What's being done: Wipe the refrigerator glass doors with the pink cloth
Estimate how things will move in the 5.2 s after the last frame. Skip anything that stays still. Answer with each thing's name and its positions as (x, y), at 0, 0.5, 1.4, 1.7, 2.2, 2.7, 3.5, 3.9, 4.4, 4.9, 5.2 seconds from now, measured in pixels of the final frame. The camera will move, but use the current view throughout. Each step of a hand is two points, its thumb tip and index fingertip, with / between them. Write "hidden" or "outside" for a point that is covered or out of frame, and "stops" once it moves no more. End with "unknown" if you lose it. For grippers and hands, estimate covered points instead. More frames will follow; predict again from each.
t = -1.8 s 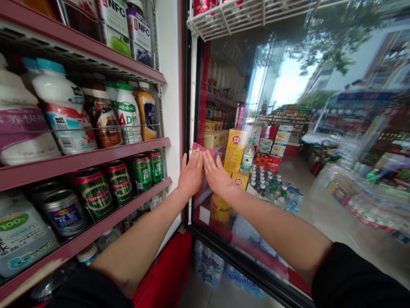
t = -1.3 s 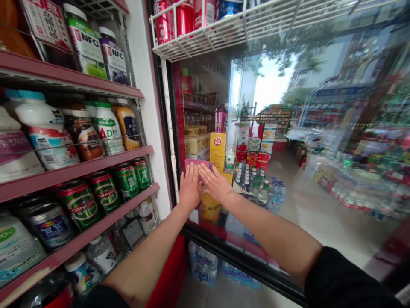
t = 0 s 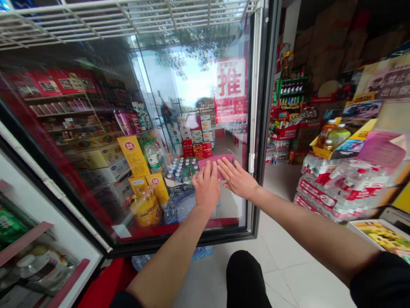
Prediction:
pink cloth: (217, 165) (233, 163) (236, 184) (236, 193) (229, 180) (218, 182) (177, 187) (139, 200) (141, 193) (169, 190) (135, 194)
left hand: (218, 179)/(215, 164) (232, 174)/(234, 161) (234, 195)/(237, 184) (234, 206)/(237, 194) (223, 195)/(227, 181) (208, 200)/(213, 185) (155, 216)/(153, 205) (132, 223)/(128, 214) (143, 226)/(137, 209) (146, 233)/(148, 217) (136, 230)/(140, 218)
right hand: (225, 182)/(215, 166) (235, 179)/(234, 160) (234, 201)/(238, 185) (236, 211)/(237, 194) (228, 197)/(226, 181) (217, 191)/(213, 189) (180, 204)/(166, 195) (145, 216)/(128, 209) (139, 209)/(139, 207) (174, 192)/(168, 191) (146, 201)/(130, 205)

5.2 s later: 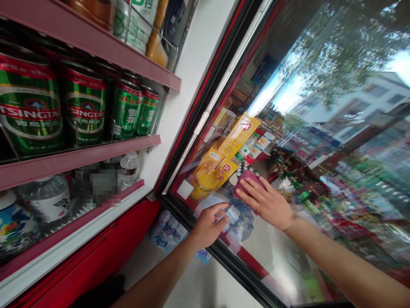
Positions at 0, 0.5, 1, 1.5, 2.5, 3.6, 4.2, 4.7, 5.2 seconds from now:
pink cloth: (249, 183) (216, 134) (198, 157) (184, 184) (186, 191) (181, 205) (206, 233) (174, 203) (201, 230)
left hand: (229, 218)/(230, 205) (203, 192)/(203, 189) (176, 184)/(177, 185) (173, 187)/(176, 188) (158, 184)/(162, 183) (149, 180)/(154, 179) (148, 178)/(153, 179) (150, 178)/(155, 178) (152, 179)/(158, 179)
right hand: (252, 199)/(238, 189) (210, 149)/(207, 130) (190, 172)/(188, 154) (187, 199)/(179, 187) (177, 205)/(169, 192) (172, 221)/(164, 214) (201, 248)/(189, 238) (166, 218)/(159, 208) (197, 242)/(187, 231)

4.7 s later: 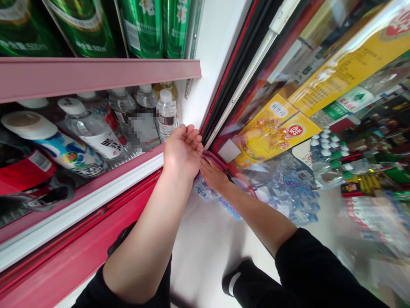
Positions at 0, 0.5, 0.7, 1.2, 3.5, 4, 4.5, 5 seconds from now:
pink cloth: (213, 163) (241, 198) (221, 174) (244, 200) hidden hidden (286, 300) outside
left hand: (185, 126)/(191, 126) (188, 128)/(195, 129) (194, 128)/(202, 130) (222, 163)/(226, 163) (237, 268)/(240, 267) (234, 263)/(238, 264) (271, 272)/(265, 274) outside
right hand: (204, 175)/(198, 164) (234, 207)/(226, 194) (214, 185)/(207, 172) (235, 208)/(232, 192) unknown

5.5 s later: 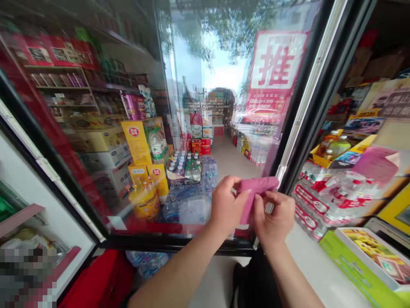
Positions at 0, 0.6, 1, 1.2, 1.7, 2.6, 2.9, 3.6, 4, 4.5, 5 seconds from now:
pink cloth: (255, 195) (236, 160) (186, 157) (157, 159) (225, 145) (203, 128) (141, 146) (221, 130) (255, 125) (215, 118) (145, 119)
left hand: (245, 191)/(244, 187) (211, 174)/(210, 166) (186, 177)/(181, 165) (176, 177)/(165, 164) (190, 177)/(177, 158) (163, 179)/(144, 160) (149, 179)/(133, 157) (185, 171)/(175, 146) (184, 173)/(175, 148) (155, 176)/(140, 152) (126, 169)/(108, 143)
right hand: (257, 195)/(264, 192) (225, 172)/(231, 154) (180, 172)/(174, 157) (158, 176)/(146, 164) (212, 161)/(216, 142) (188, 142)/(189, 120) (134, 163)/(120, 146) (209, 147)/(210, 126) (237, 135)/(253, 115) (198, 133)/(209, 109) (133, 137)/(127, 110)

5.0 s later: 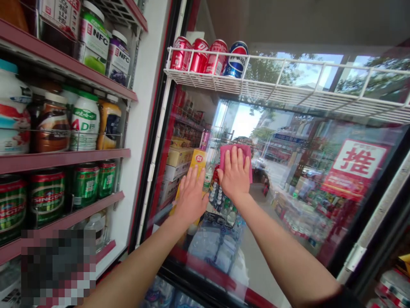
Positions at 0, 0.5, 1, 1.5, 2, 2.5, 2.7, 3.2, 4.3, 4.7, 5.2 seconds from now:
pink cloth: (235, 160) (187, 163) (252, 178) (211, 160) (171, 156) (179, 183) (202, 190) (279, 219) (166, 184) (173, 192) (245, 221)
left hand: (204, 194)/(204, 169) (179, 195)/(181, 170) (189, 195)/(187, 171) (174, 194)/(172, 171) (152, 198)/(152, 175) (162, 207)/(165, 183) (178, 213)/(182, 187) (210, 226)/(213, 199) (152, 219)/(153, 193) (170, 216)/(169, 192) (218, 230)/(222, 203)
right hand: (219, 169)/(226, 151) (179, 178)/(175, 162) (238, 193)/(241, 173) (197, 171)/(199, 152) (158, 170)/(158, 152) (168, 195)/(164, 179) (191, 204)/(190, 186) (258, 226)/(269, 212) (155, 195)/(156, 178) (168, 206)/(163, 192) (234, 235)/(234, 216)

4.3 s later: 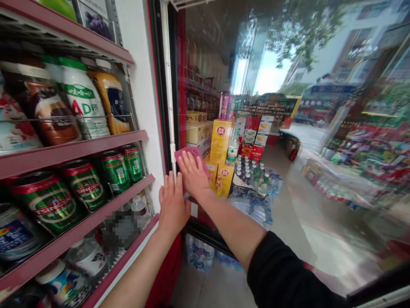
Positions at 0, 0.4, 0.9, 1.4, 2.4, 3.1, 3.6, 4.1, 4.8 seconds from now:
pink cloth: (191, 163) (200, 170) (290, 196) (396, 214) (364, 121) outside (304, 120) (223, 115) (188, 142)
left hand: (185, 198)/(181, 174) (203, 195)/(197, 171) (259, 208)/(262, 178) (325, 228)/(349, 200) (342, 175)/(373, 135) (292, 175)/(315, 138) (232, 167)/(237, 136) (195, 166)/(196, 136) (177, 177)/(175, 151)
right hand: (182, 174)/(180, 158) (198, 184)/(190, 171) (276, 210)/(277, 191) (353, 219)/(378, 204) (341, 156)/(349, 125) (387, 153)/outside (276, 141)/(292, 112) (209, 134)/(209, 108) (179, 156)/(175, 138)

